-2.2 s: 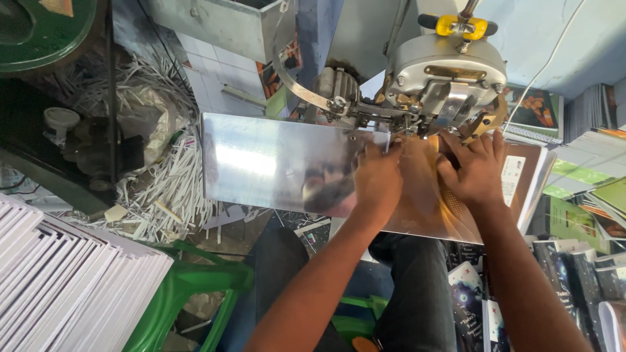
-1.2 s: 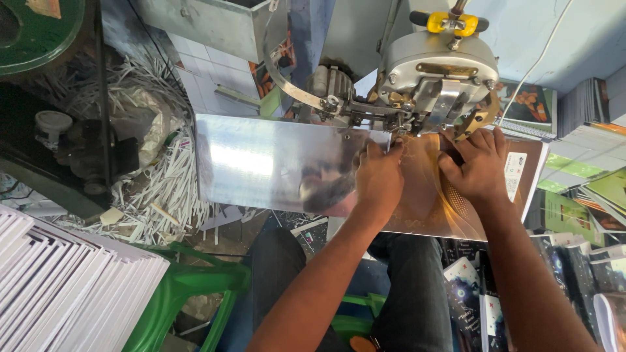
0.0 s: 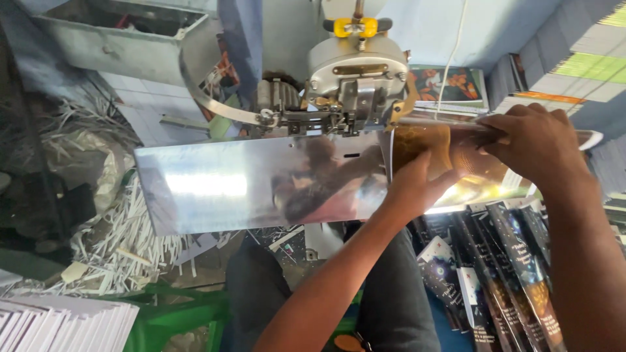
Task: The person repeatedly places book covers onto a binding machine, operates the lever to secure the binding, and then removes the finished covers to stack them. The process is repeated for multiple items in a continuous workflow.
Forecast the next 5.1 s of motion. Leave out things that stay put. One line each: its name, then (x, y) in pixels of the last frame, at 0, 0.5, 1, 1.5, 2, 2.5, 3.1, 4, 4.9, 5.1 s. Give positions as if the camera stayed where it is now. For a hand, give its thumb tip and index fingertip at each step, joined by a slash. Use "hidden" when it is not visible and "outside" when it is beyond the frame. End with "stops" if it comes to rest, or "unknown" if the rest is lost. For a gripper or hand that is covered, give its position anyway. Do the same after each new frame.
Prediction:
brown noteX notebook: (469, 164) (543, 147) (565, 161) (536, 194) (538, 203) (571, 213) outside outside stops
left hand: (461, 174)/(437, 157) (547, 137)/(532, 166) (502, 142)/(497, 165) (484, 141)/(493, 146) (494, 138)/(502, 143) (486, 160)/(480, 155) (477, 190)/(474, 187) (468, 192)/(467, 190) (426, 173)/(430, 167) (401, 174)/(405, 168)
right hand: (485, 151)/(488, 123) (584, 179)/(581, 164) (530, 220)/(554, 191) (537, 263)/(528, 249) (524, 277)/(508, 256) (558, 278)/(551, 264) outside (585, 269)/(569, 278) (554, 165)/(537, 160) (503, 159)/(490, 152)

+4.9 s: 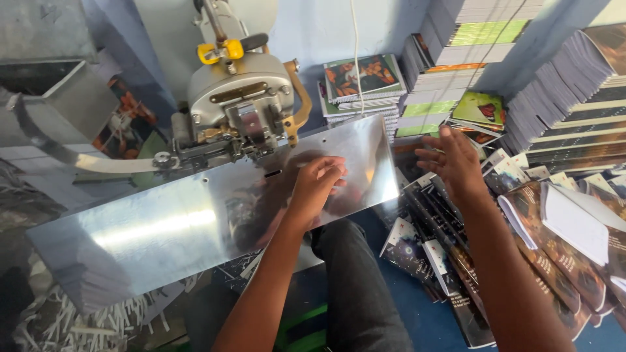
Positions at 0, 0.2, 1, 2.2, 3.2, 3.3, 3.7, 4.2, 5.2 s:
left hand: (338, 169)/(344, 162) (316, 177)/(321, 168) (215, 204)/(218, 194) outside outside outside outside outside outside
right hand: (447, 131)/(438, 129) (401, 138)/(394, 133) (242, 206)/(233, 187) (137, 216)/(117, 180) (139, 214)/(123, 179) (130, 215)/(119, 181) outside outside (64, 279)/(72, 254)

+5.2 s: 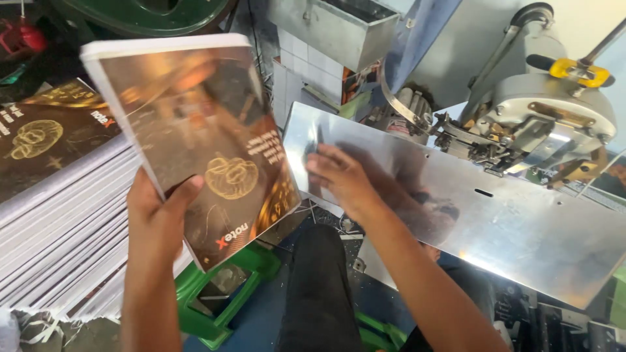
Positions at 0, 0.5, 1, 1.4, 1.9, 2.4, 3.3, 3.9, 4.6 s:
brown noteX notebook: (201, 147) (291, 154) (326, 165) (341, 166) (347, 166) (335, 161) (291, 154) (291, 145) (325, 152)
left hand: (197, 180)/(181, 152) (263, 159)/(277, 136) (306, 145)/(316, 135) (326, 140)/(340, 110) (306, 137)/(285, 120) (271, 177)/(275, 166) (237, 184)/(236, 170) (210, 134)/(221, 134) (268, 108)/(272, 100)
right hand: (316, 163)/(316, 147) (370, 167)/(375, 136) (381, 204)/(376, 190) (381, 208)/(379, 196) (383, 211)/(383, 198) (378, 207)/(378, 192) (357, 224)/(358, 191) (354, 206)/(350, 193) (385, 156)/(380, 149)

